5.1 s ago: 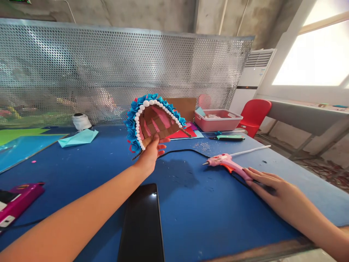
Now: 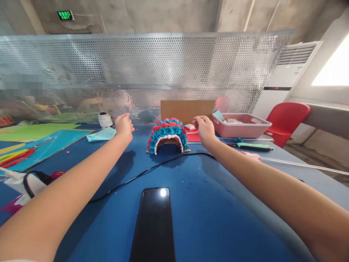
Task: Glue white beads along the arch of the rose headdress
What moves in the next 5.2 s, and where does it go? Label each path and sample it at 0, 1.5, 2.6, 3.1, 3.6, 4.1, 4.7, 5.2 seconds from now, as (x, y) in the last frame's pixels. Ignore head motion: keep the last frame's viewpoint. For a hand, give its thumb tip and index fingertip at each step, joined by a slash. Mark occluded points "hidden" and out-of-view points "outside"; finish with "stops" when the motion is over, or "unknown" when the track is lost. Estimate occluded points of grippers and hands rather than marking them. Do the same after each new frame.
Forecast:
left hand: (134, 116)/(132, 112) (195, 146)/(194, 149) (199, 161)/(195, 146) (194, 153)/(194, 137) (190, 157)/(198, 140) (218, 220)/(214, 191) (212, 211)/(217, 203) (212, 212)/(216, 193)
right hand: (196, 116)/(193, 118) (202, 160)/(187, 152) (200, 144)/(203, 151) (194, 149)/(193, 153) (194, 145)/(195, 156) (234, 94)/(236, 100) (214, 109)/(214, 106) (189, 122)/(191, 120)

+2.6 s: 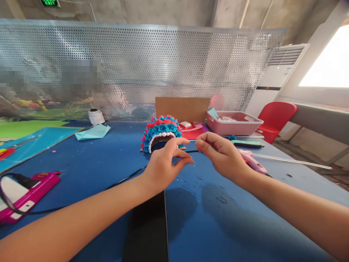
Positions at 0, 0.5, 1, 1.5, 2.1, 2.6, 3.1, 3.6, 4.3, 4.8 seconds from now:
small plastic bag of white clay: (186, 124) (186, 124) (186, 124) (186, 124) (186, 124) (183, 122) (200, 144) (203, 151) (193, 161) (192, 163)
left hand: (193, 160)/(189, 144) (189, 152)/(188, 136) (184, 155)/(193, 138) (212, 219)/(209, 190) (206, 210)/(212, 201) (206, 211)/(210, 192) unknown
right hand: (195, 142)/(198, 150) (189, 147)/(187, 151) (188, 143)/(190, 155) (229, 92)/(231, 98) (209, 107)/(209, 104) (184, 120)/(186, 118) (207, 145)/(207, 139) (208, 158)/(206, 149) (200, 163)/(198, 160) (199, 161)/(199, 162)

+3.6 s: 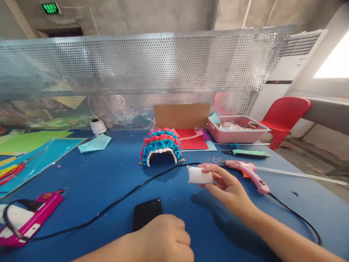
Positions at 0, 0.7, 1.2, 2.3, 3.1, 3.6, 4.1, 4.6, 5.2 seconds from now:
small plastic bag of white clay: (200, 175) (190, 186) (189, 187) (197, 187) (195, 197) (202, 200) (196, 188) (196, 195) (196, 196)
left hand: (192, 261)/outside (196, 191)/(191, 186) (194, 188)/(190, 187) (198, 202)/(186, 208) (191, 198)/(183, 210) (200, 210)/(201, 195) (194, 191)/(194, 187) (194, 194)/(189, 196) (194, 194)/(189, 200)
right hand: (205, 185)/(203, 173) (195, 192)/(195, 184) (195, 190)/(196, 187) (196, 202)/(203, 212) (198, 196)/(206, 207) (205, 188)/(212, 198) (199, 189)/(198, 188) (198, 192)/(202, 196) (197, 194)/(198, 195)

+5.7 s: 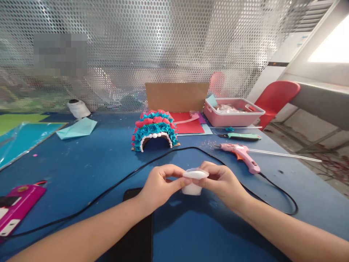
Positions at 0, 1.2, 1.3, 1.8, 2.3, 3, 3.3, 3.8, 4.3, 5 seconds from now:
small plastic bag of white clay: (194, 181) (183, 177) (182, 179) (184, 173) (180, 177) (180, 176) (170, 165) (171, 164) stops
small piece of white clay: hidden hidden hidden hidden hidden (205, 152) (192, 168) (190, 182) (196, 180) (193, 215)
left hand: (191, 181)/(189, 179) (192, 183)/(187, 180) (192, 184)/(187, 182) (188, 176)/(186, 173) (192, 178)/(183, 181) (189, 175)/(183, 177) (173, 157)/(173, 164) (172, 156)/(172, 164) (171, 156)/(172, 162) (176, 160)/(173, 158)
right hand: (194, 178)/(197, 183) (193, 178)/(193, 178) (193, 178)/(193, 181) (199, 166)/(198, 168) (194, 182)/(190, 176) (207, 151)/(206, 152) (197, 168)/(193, 165) (190, 182)/(189, 181) (189, 188)/(191, 177) (191, 226)/(177, 180)

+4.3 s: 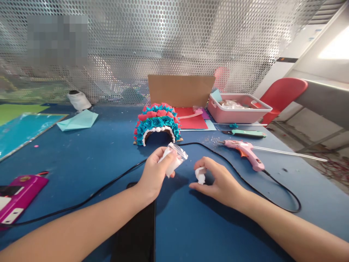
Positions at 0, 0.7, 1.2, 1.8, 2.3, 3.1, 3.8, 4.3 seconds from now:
small plastic bag of white clay: (174, 158) (177, 157) (178, 159) (193, 177) (199, 178) (201, 195) (198, 187) (198, 193)
small piece of white clay: (200, 175) (196, 209) (185, 185) stops
left hand: (175, 150)/(175, 156) (181, 154)/(177, 152) (181, 155)/(175, 154) (190, 166)/(184, 171) (192, 169)/(190, 172) (196, 179)/(195, 182) (195, 178)/(195, 178) (196, 184)/(195, 185)
right hand: (192, 182)/(194, 172) (194, 220)/(180, 174) (195, 175)/(194, 177) (203, 166)/(204, 172) (206, 166)/(206, 172) (200, 178)/(201, 182) (201, 177)/(202, 180) (201, 181)/(202, 185)

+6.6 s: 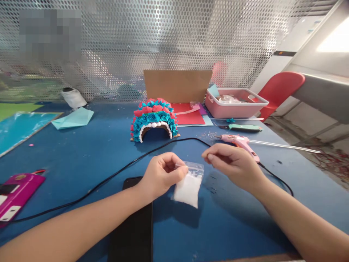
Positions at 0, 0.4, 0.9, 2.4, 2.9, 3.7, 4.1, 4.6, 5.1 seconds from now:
small plastic bag of white clay: (189, 185) (187, 181) (185, 178) (185, 161) (184, 162) (182, 158) (184, 159) (198, 122) (187, 117)
small piece of white clay: (176, 178) (176, 178) (176, 178) (176, 178) (176, 178) (176, 178) (176, 178) (176, 178) (181, 160)
left hand: (189, 170)/(180, 172) (189, 166)/(181, 169) (192, 165)/(188, 169) (193, 176)/(194, 175) (195, 176)/(194, 179) (191, 173)/(189, 174) (193, 175)/(190, 174) (190, 175)/(189, 162) (175, 169)/(183, 157)
right hand: (209, 155)/(205, 158) (202, 164)/(200, 169) (197, 174)/(198, 180) (201, 170)/(199, 175) (200, 175)/(199, 182) (194, 171)/(194, 173) (194, 171)/(195, 173) (208, 124)/(210, 125) (191, 117)/(191, 113)

